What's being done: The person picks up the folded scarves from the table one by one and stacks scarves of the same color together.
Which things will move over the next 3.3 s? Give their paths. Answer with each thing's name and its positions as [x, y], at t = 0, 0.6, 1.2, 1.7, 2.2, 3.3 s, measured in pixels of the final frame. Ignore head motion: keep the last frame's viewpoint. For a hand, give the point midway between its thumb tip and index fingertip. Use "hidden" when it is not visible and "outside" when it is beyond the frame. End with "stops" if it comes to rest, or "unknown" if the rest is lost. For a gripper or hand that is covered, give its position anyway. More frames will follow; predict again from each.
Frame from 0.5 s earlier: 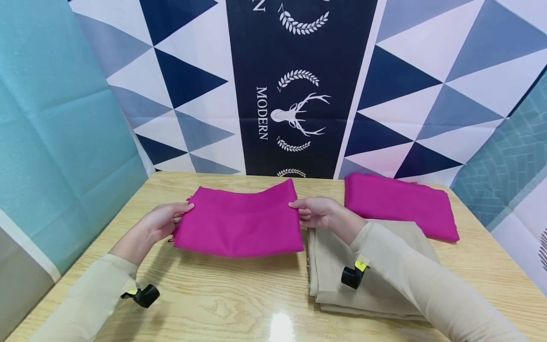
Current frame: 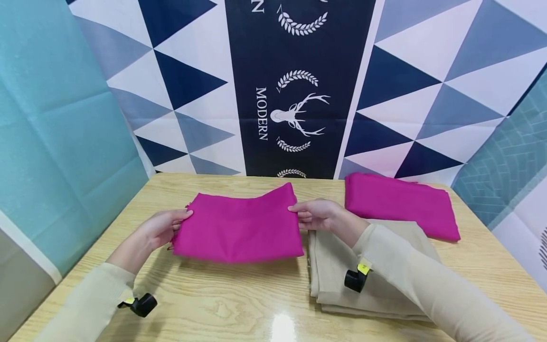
folded magenta scarf: [240, 228] [239, 236] [240, 242] [238, 247] [237, 250] [239, 253]
left hand: [204, 213] [204, 220] [204, 226] [204, 230] [201, 232] [195, 243]
right hand: [298, 209] [297, 218] [298, 226] [295, 234] [296, 238] [309, 231]

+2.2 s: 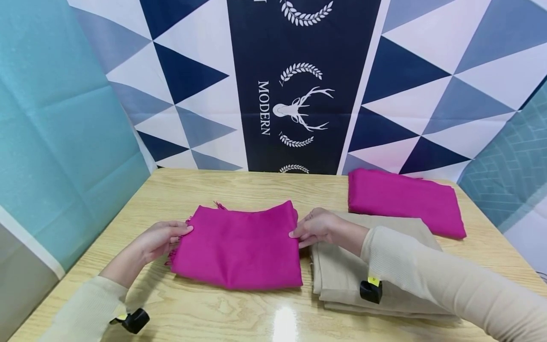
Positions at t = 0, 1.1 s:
left hand: [203, 229] [197, 240]
right hand: [299, 236] [312, 229]

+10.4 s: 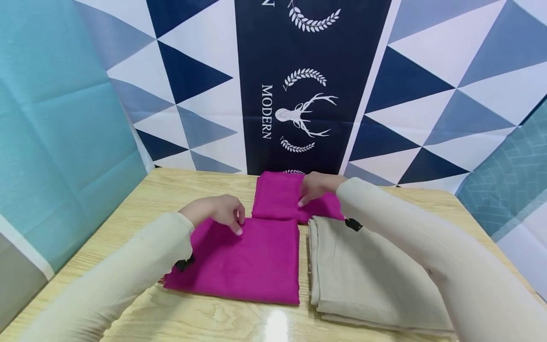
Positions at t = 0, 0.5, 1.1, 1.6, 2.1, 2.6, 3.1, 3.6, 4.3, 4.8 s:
left hand: [250, 229] [265, 201] [265, 180] [265, 187] [262, 191] [264, 192] [265, 189] [271, 189] [272, 190] [271, 185]
right hand: [312, 203] [331, 198] [344, 188] [349, 184] [348, 193] [352, 194] [350, 194] [343, 195] [345, 193] [347, 187]

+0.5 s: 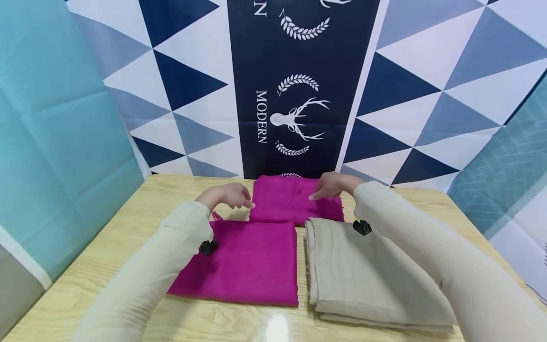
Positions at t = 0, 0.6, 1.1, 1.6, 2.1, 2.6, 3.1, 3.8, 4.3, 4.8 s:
left hand: [261, 203] [261, 183] [261, 190] [259, 194] [261, 195] [262, 192] [268, 192] [268, 192] [267, 188] [265, 182]
right hand: [326, 199] [338, 189] [343, 185] [343, 194] [347, 196] [345, 195] [338, 197] [340, 194] [342, 188] [340, 185]

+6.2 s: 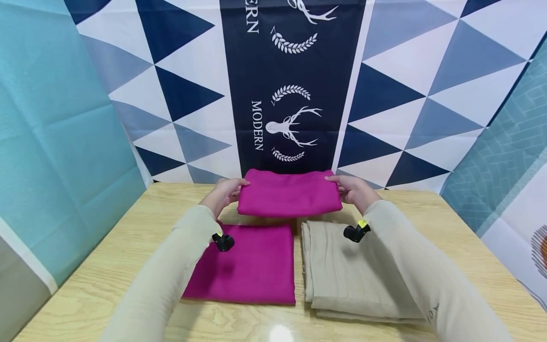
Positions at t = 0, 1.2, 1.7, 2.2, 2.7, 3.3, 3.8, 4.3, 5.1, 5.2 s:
folded magenta scarf: [290, 194] [291, 196] [291, 199] [291, 201] [288, 203] [282, 203] [274, 203] [267, 203] [258, 208] [258, 208]
left hand: [256, 183] [254, 185] [255, 186] [254, 187] [251, 190] [244, 190] [237, 191] [229, 190] [221, 195] [220, 195]
right hand: [335, 181] [338, 184] [339, 187] [339, 187] [337, 189] [332, 188] [326, 188] [318, 188] [310, 192] [309, 192]

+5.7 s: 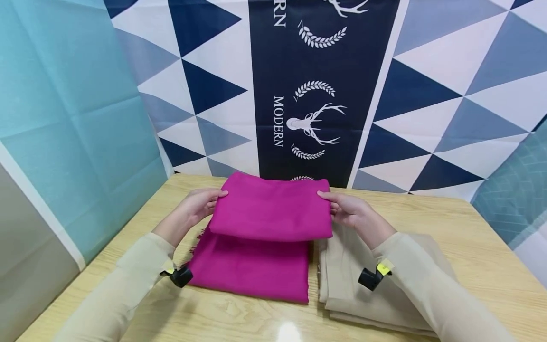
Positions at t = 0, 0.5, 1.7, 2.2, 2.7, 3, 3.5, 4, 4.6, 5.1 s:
folded magenta scarf: [274, 208] [270, 210] [265, 211] [263, 214] [262, 216] [262, 218] [259, 221] [258, 223] [256, 227] [255, 234]
left hand: [236, 193] [233, 194] [228, 196] [227, 198] [226, 201] [225, 203] [224, 205] [222, 206] [220, 210] [219, 216]
right hand: [326, 194] [324, 196] [318, 198] [318, 201] [316, 204] [316, 206] [313, 209] [311, 210] [309, 215] [308, 223]

